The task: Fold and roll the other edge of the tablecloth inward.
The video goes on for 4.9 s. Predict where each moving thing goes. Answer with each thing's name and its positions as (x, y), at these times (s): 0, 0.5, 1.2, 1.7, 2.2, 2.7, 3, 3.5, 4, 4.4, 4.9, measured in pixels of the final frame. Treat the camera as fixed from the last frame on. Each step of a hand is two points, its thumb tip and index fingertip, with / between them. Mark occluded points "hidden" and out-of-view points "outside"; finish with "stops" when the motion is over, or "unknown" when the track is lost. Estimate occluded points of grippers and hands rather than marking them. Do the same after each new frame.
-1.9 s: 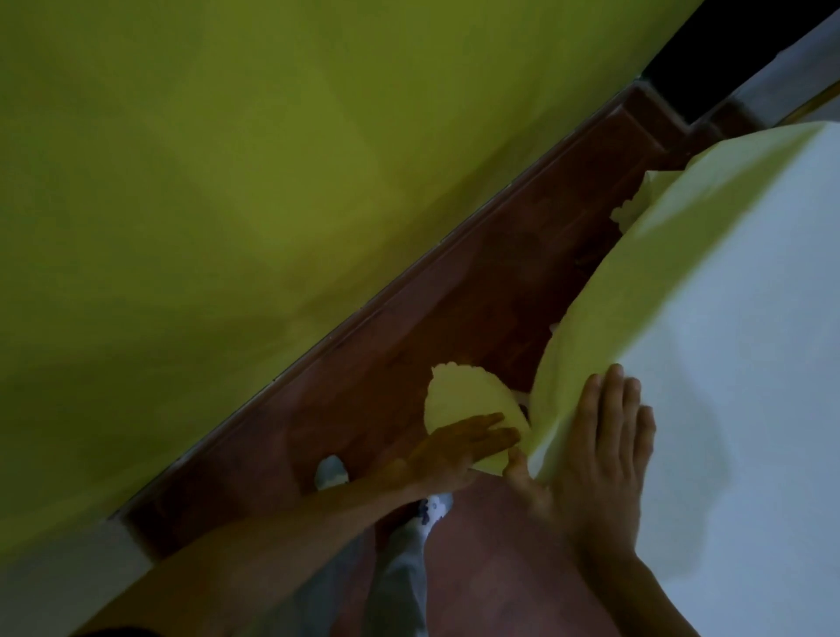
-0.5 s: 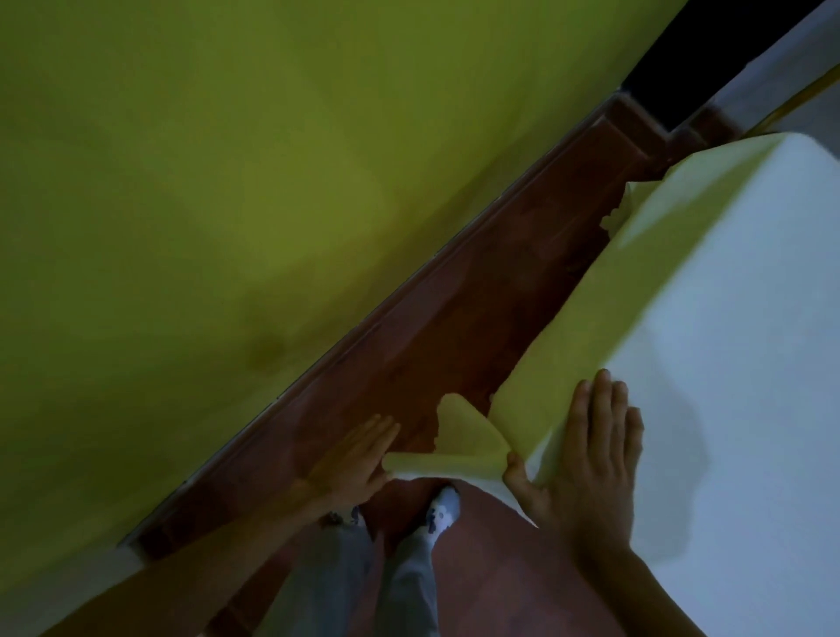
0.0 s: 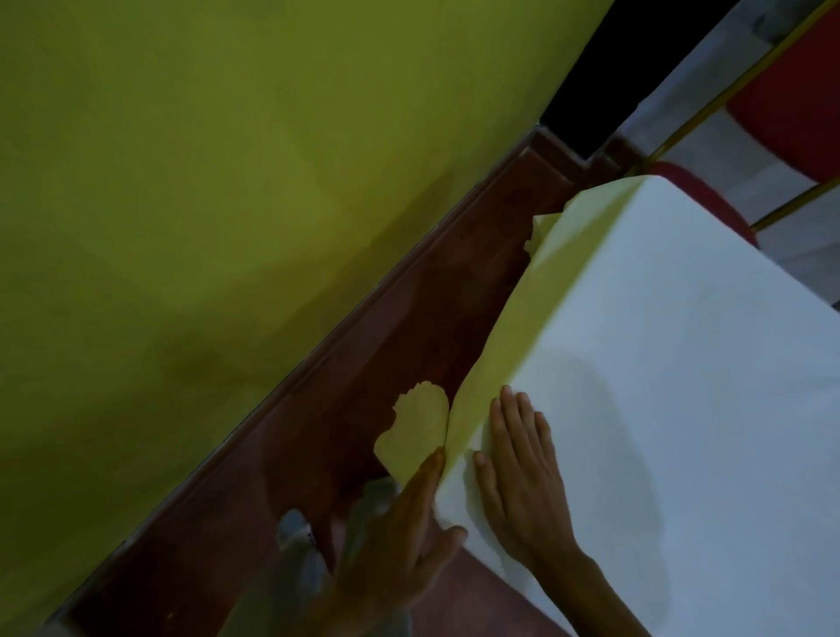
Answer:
white scalloped tablecloth: (682, 420) (692, 368) (765, 351) (746, 404) (712, 322) (696, 291) (699, 302) (687, 300) (671, 302) (680, 298) (667, 321)
left hand: (469, 516)/(443, 442) (561, 372)/(540, 317) (651, 244)/(646, 211) (685, 267)/(685, 224) (621, 183)/(633, 160) (603, 212)/(620, 202) (579, 220)/(583, 223) (536, 196)/(544, 195) (477, 165)/(469, 174) (573, 221)/(588, 202) (509, 241)/(512, 237)
right hand: (479, 447)/(497, 398) (587, 266)/(597, 228) (695, 357)/(724, 338) (754, 348)/(822, 365) (654, 210)/(710, 204) (625, 178)/(666, 169) (626, 181)/(665, 170) (625, 184)/(665, 173) (629, 183)/(666, 174) (630, 184)/(662, 176) (629, 187)/(660, 177)

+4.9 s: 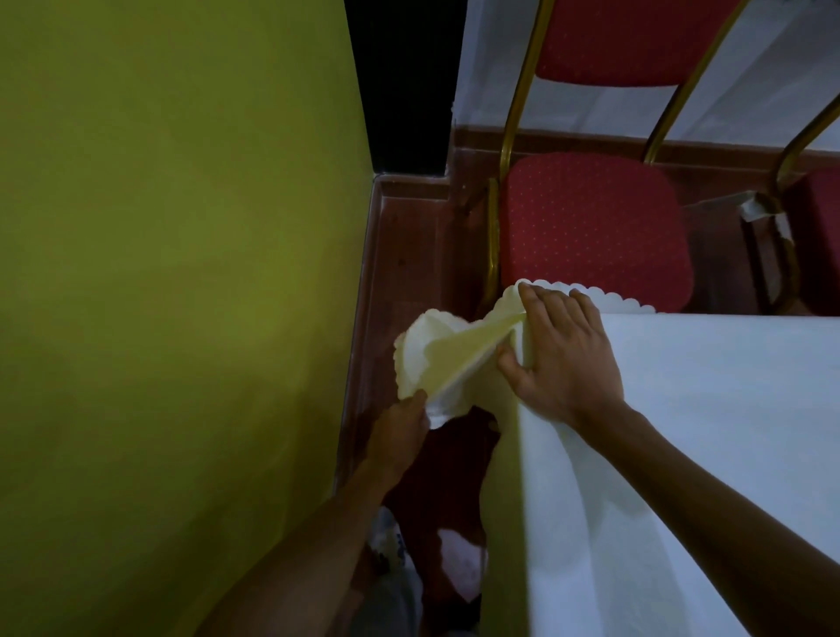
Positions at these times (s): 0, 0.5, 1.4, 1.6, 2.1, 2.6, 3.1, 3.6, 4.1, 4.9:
white scalloped tablecloth: (656, 466) (627, 456) (648, 462) (653, 465) (656, 460) (651, 453) (653, 448) (643, 446) (621, 444) (646, 464)
left hand: (423, 413)/(422, 402) (319, 365)/(326, 350) (364, 408)/(370, 409) (367, 430)/(354, 408) (503, 353)/(504, 345) (420, 422)/(400, 376) (477, 363)/(486, 348) (432, 390)/(439, 369) (365, 340)/(364, 334) (413, 425)/(389, 390)

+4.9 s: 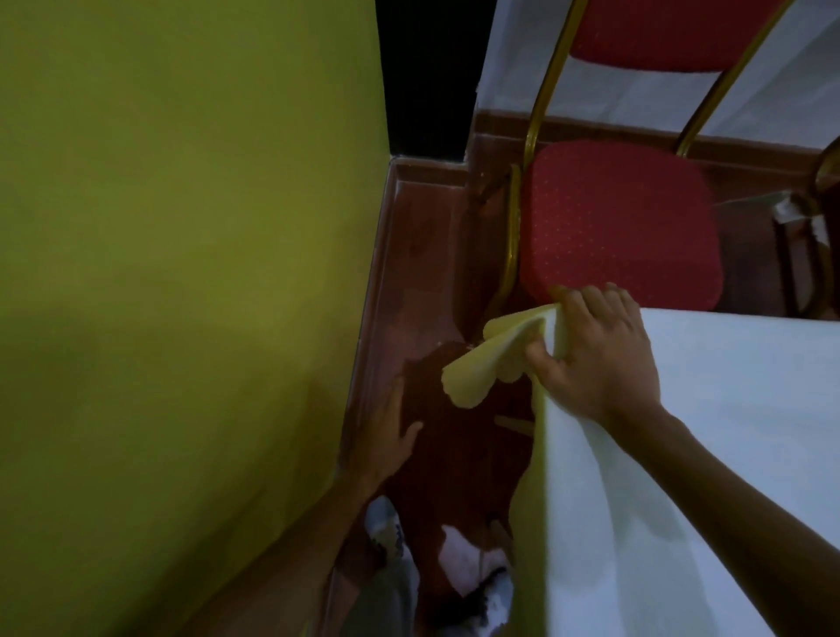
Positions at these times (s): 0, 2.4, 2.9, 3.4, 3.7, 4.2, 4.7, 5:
white scalloped tablecloth: (676, 473) (688, 412) (694, 426) (678, 388) (686, 404) (673, 401) (654, 427) (649, 423)
left hand: (424, 417)/(400, 379) (513, 321)/(511, 291) (504, 407)/(500, 405) (516, 375)/(495, 335) (474, 395)/(453, 363) (511, 375)/(499, 328) (440, 435)/(418, 381) (533, 372)/(520, 320)
right hand: (537, 333)/(562, 297) (538, 306)/(591, 272) (544, 312)/(585, 278) (544, 313)/(584, 282) (546, 313)/(586, 284) (546, 313)/(583, 287) stops

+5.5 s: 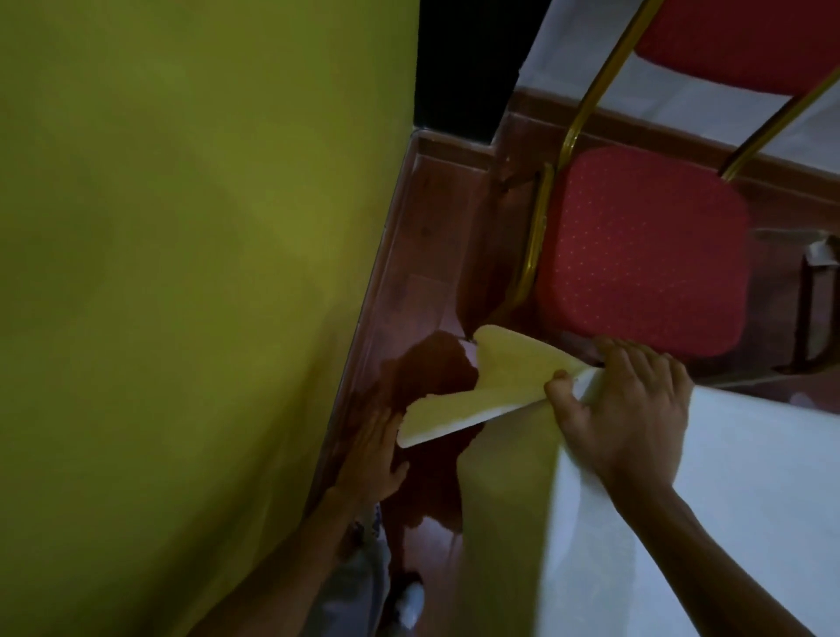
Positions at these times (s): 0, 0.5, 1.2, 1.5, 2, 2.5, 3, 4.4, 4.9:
white scalloped tablecloth: (663, 519) (679, 539) (685, 540) (695, 544) (706, 514) (717, 531) (720, 531) (717, 567) (722, 582)
left hand: (406, 460)/(396, 412) (505, 397)/(514, 371) (563, 381)/(594, 341) (501, 386)/(511, 376) (535, 328)/(556, 316) (488, 376)/(487, 366) (514, 380)/(525, 367) (452, 381)/(439, 359) (471, 386)/(451, 359)
right hand: (567, 373)/(605, 350) (559, 367)/(590, 365) (561, 368)/(633, 323) (557, 371)/(628, 328) (559, 370)/(627, 332) (567, 373)/(626, 328) (566, 370)/(620, 333) (564, 367)/(601, 346) (569, 372)/(598, 353)

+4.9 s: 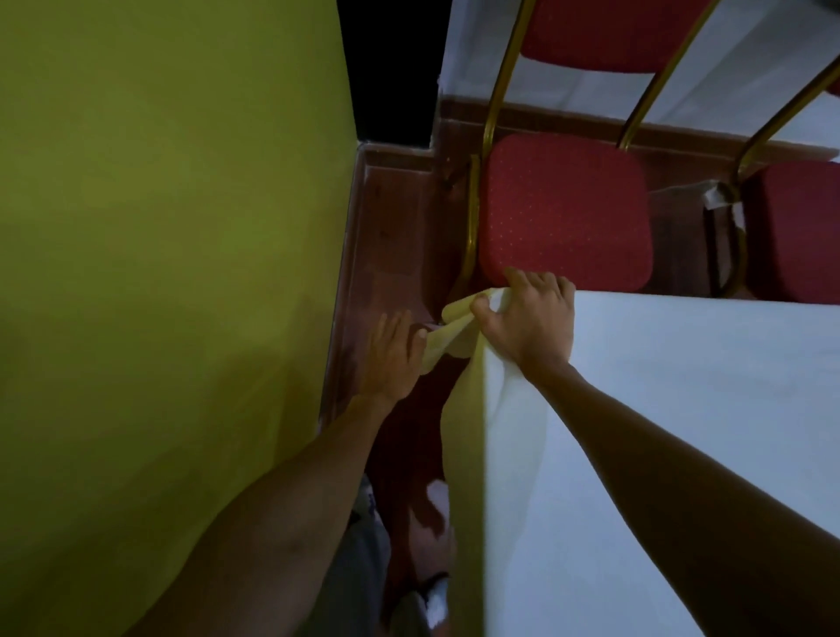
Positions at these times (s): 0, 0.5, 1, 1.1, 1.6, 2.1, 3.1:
white scalloped tablecloth: (650, 460) (682, 478) (720, 517) stops
left hand: (420, 331)/(406, 319) (534, 304)/(510, 262) (591, 343)/(559, 292) (592, 346)/(558, 292) (600, 426)/(561, 371) outside outside
right hand: (484, 296)/(510, 283) (587, 322)/(598, 283) (615, 353)/(637, 296) (614, 353)/(643, 297) (624, 438)/(660, 371) outside/(673, 626) outside

